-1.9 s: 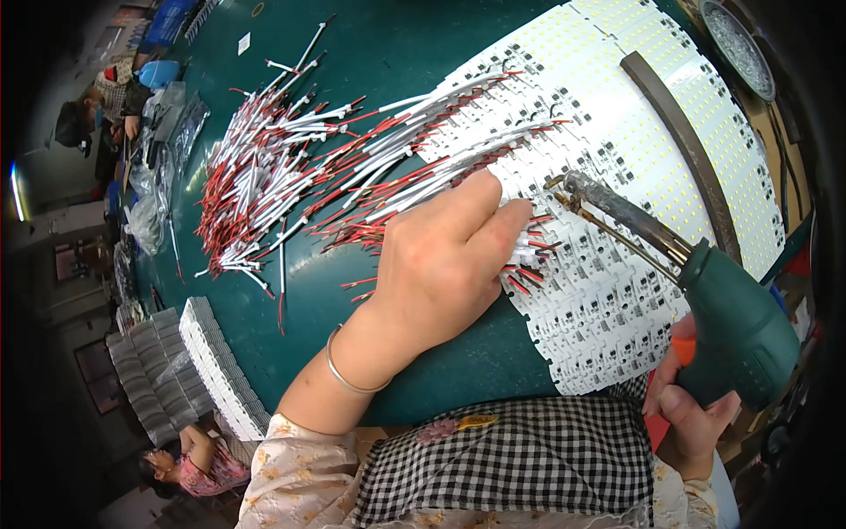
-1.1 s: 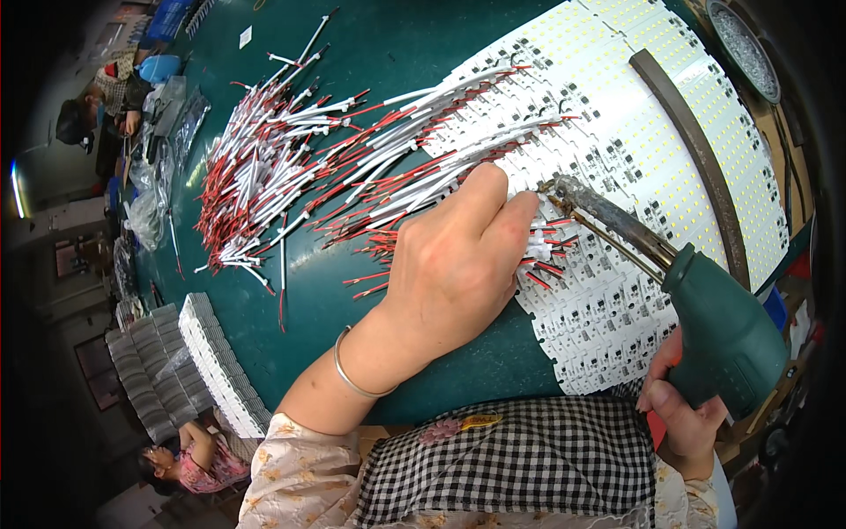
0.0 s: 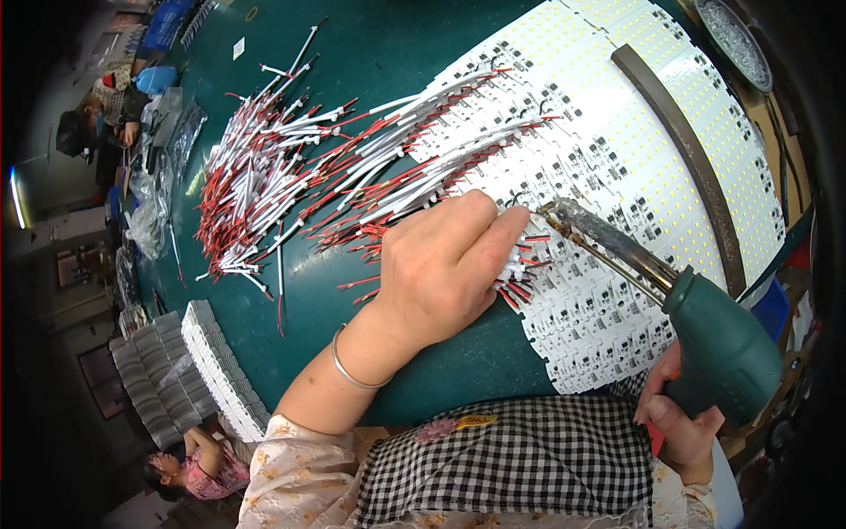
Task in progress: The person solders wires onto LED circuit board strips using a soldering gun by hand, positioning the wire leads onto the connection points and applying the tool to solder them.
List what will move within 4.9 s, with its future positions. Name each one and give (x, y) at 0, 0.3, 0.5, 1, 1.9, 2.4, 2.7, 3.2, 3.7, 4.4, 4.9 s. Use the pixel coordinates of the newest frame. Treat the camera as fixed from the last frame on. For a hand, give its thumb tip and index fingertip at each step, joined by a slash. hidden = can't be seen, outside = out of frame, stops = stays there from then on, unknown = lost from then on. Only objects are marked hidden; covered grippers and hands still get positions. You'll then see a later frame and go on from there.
green soldering gun: (699, 311) (686, 325) (689, 321) (788, 293) (733, 279) (731, 275) (718, 275) (704, 280) (753, 276) (713, 305) (727, 314)
small bunch of white-sleeved red and black wires: (509, 268) (510, 273) (516, 272) (520, 267) (518, 238) (521, 241) (519, 242) (519, 243) (520, 240) (511, 261) (513, 263)
left hand: (487, 247)/(518, 213) (491, 250)/(519, 213) (503, 240)/(514, 218) (497, 242)/(516, 215) (474, 226)/(524, 193) (474, 223)/(523, 194) (472, 223)/(524, 194) (475, 226)/(524, 196) (482, 216)/(527, 185) (502, 235)/(533, 205) (502, 237)/(530, 205)
right hand: (654, 397)/(679, 327) (638, 406)/(657, 352) (641, 402)/(664, 371) (725, 397)/(754, 309) (689, 380)/(706, 303) (688, 378)/(703, 304) (678, 373)/(697, 305) (662, 375)/(682, 330) (706, 379)/(719, 298) (669, 390)/(691, 325) (669, 395)/(691, 333)

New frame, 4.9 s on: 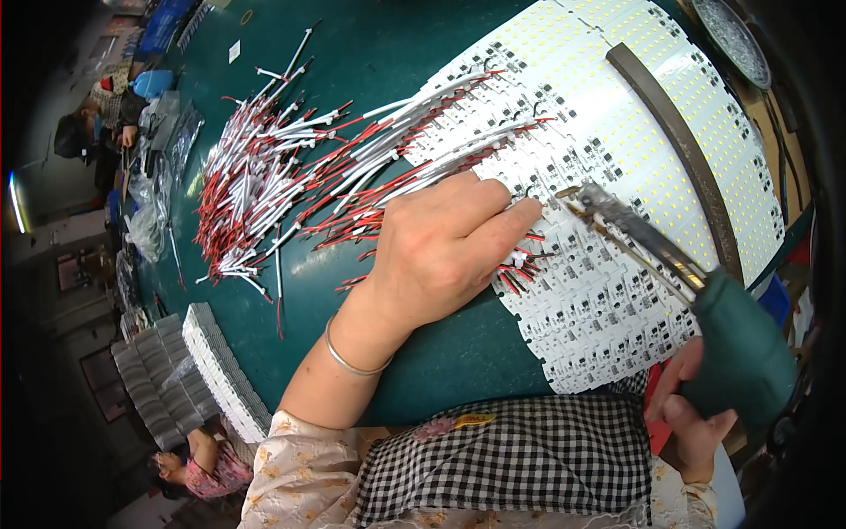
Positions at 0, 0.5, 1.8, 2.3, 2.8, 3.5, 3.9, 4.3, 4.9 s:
green soldering gun: (724, 315) (764, 286) (720, 278) (751, 269) (749, 304) (708, 276) (717, 275) (732, 275) hidden
small bunch of white-sleeved red and black wires: (509, 264) (484, 257) (538, 228) (541, 231) (534, 238) (529, 229) (534, 228) (537, 231) (508, 231)
left hand: (497, 238)/(525, 206) (497, 213)/(524, 182) (497, 215)/(536, 183) (517, 215)/(529, 189) (508, 220)/(539, 195) (485, 221)/(537, 185) (488, 219)/(538, 184) (492, 220)/(538, 185) (475, 228)/(529, 190)
right hand: (666, 396)/(689, 333) (707, 390)/(725, 307) (674, 370)/(688, 308) (695, 363)/(710, 300) (697, 391)/(710, 324) (660, 376)/(672, 311) (675, 369)/(688, 307) (681, 365)/(696, 298) unknown

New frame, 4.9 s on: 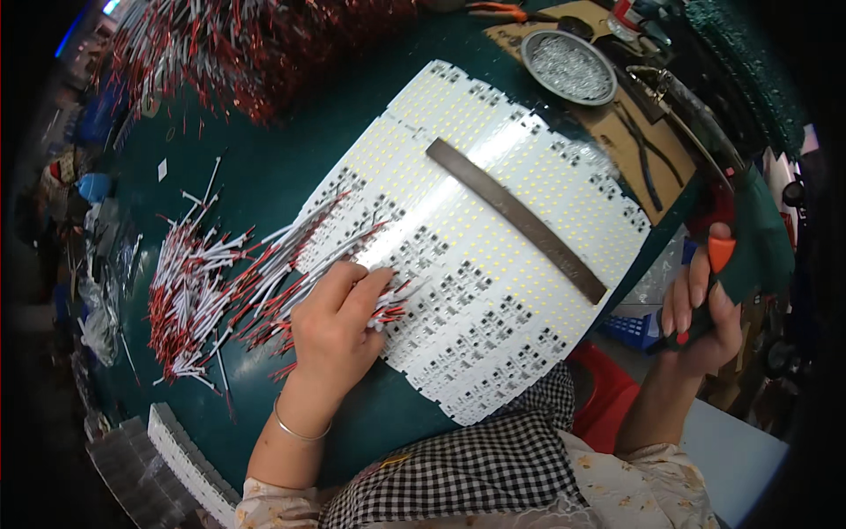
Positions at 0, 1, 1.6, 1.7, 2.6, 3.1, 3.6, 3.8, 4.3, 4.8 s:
green soldering gun: (751, 209) (602, 312) (586, 334) (584, 329) (679, 250) (636, 255) (624, 256) (603, 266) (585, 277) (622, 244)
small bunch of white-sleeved red and black wires: (381, 308) (400, 317) (409, 324) (408, 322) (347, 322) (402, 290) (412, 296) stops
left hand: (358, 311)/(387, 274) (385, 307)/(399, 277) (390, 309)/(403, 279) (390, 310)/(403, 278) (368, 297)/(351, 273) (376, 295)/(398, 259) (386, 293)/(402, 260) (383, 293)/(402, 261) (393, 291)/(400, 265) (392, 289)/(399, 264)
right hand: (725, 285)/(708, 214) (570, 394)/(581, 340) (554, 405)/(561, 356) (553, 405)/(557, 357) (633, 367)/(640, 287) (609, 349)/(613, 289) (597, 353)/(601, 294) (584, 358)/(590, 300) (572, 364)/(579, 311) (599, 343)/(600, 290)

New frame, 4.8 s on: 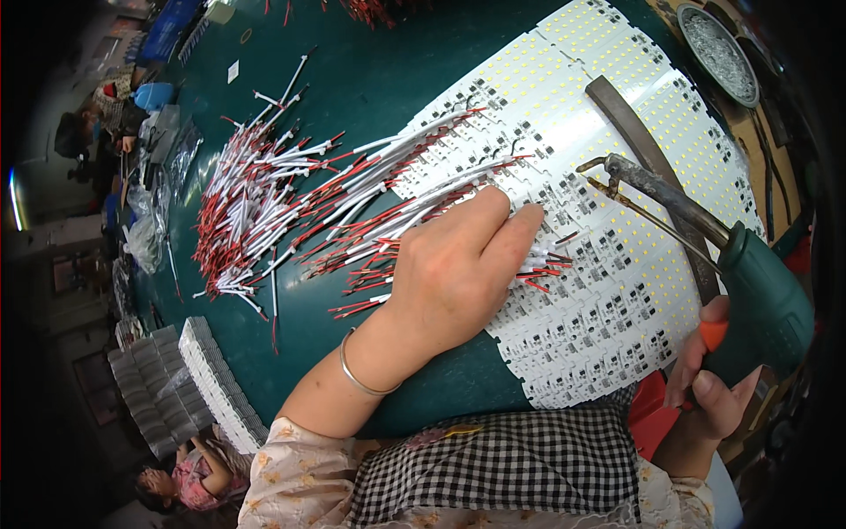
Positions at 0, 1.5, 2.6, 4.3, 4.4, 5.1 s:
green soldering gun: (751, 268) (761, 305) (742, 287) (764, 309) (753, 319) (710, 330)
small bunch of white-sleeved red and black wires: (531, 261) (527, 271) (525, 240) (527, 246) (528, 251) (541, 263)
left hand: (508, 241)/(526, 213) (504, 257)/(539, 221) (500, 228)/(544, 201) (496, 233)/(549, 203) (503, 238)/(561, 209) (518, 243)/(561, 211)
right hand: (706, 369)/(713, 307) (697, 398)/(713, 326) (690, 390)/(710, 308) (707, 407)/(717, 332) (702, 405)/(717, 340) (653, 403)/(682, 345)

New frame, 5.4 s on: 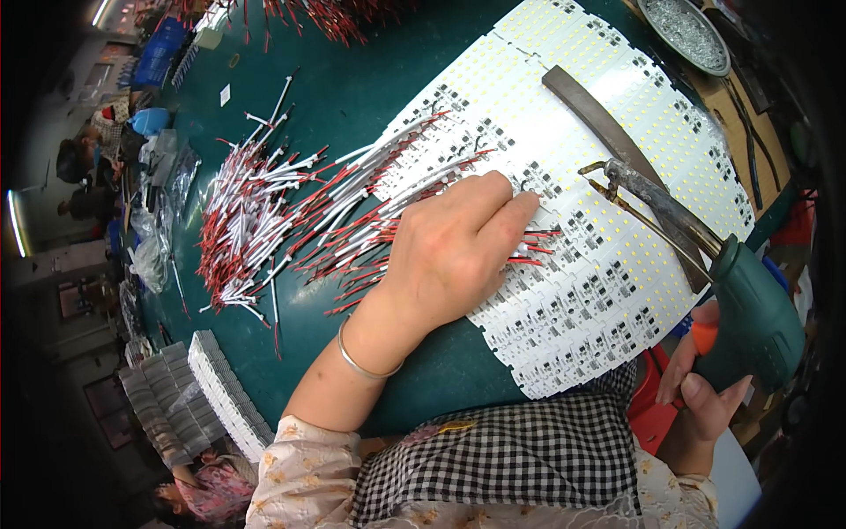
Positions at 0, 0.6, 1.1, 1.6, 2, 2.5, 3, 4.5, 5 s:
green soldering gun: (743, 280) (798, 338) (685, 344) (655, 349) (642, 348) (625, 358) (655, 364) (622, 388) (686, 365)
small bunch of white-sleeved red and black wires: (518, 246) (448, 313) (449, 337) (458, 340) (465, 341) (462, 345) (466, 340) (472, 349) (471, 346)
left hand: (496, 235)/(532, 199) (435, 293)/(451, 285) (431, 319)/(452, 304) (437, 322)/(456, 308) (446, 324)/(457, 304) (450, 324)/(453, 309) (441, 326)/(460, 303) (449, 341)/(467, 308) (450, 331)/(467, 311)
right hand: (687, 378)/(705, 303) (721, 415)/(764, 341) (627, 429)/(657, 357) (606, 430)/(634, 361) (593, 424)/(618, 363) (590, 428)/(601, 387) (595, 440)/(630, 370) (584, 442)/(590, 417) (615, 449)/(658, 368)

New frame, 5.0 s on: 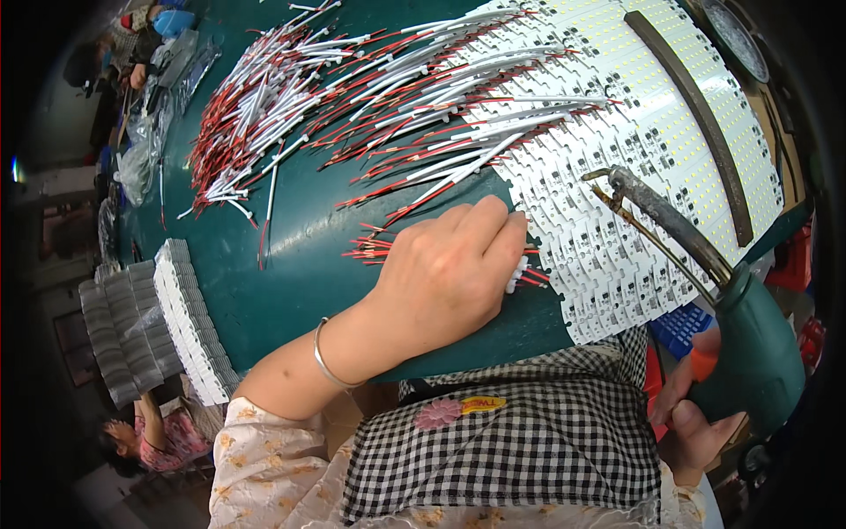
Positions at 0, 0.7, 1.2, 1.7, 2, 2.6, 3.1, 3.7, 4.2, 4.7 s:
green soldering gun: (748, 311) (735, 297) (718, 299) (694, 303) (670, 327) (725, 313) (704, 333) (674, 349) (750, 325) (761, 307)
small bunch of white-sleeved red and black wires: (517, 270) (501, 250) (516, 253) (508, 253) (511, 251) (509, 250) (513, 262) (521, 270) (523, 272) (497, 208)
left hand: (489, 252)/(524, 221) (483, 218)/(523, 192) (477, 231)/(518, 207) (479, 231)/(522, 207) (482, 230)/(523, 205) (476, 229)/(520, 206) (481, 235)/(531, 213) (493, 246)/(535, 218) (500, 247)/(537, 222) (471, 191)/(518, 139)
right hand: (684, 403)/(710, 324) (684, 390)/(696, 319) (668, 388)/(681, 323) (644, 384)/(666, 319) (627, 394)/(645, 356) (668, 393)/(692, 329) (650, 403)/(671, 346) (626, 407)/(646, 369) (680, 400)/(713, 332) (696, 400)/(724, 318)

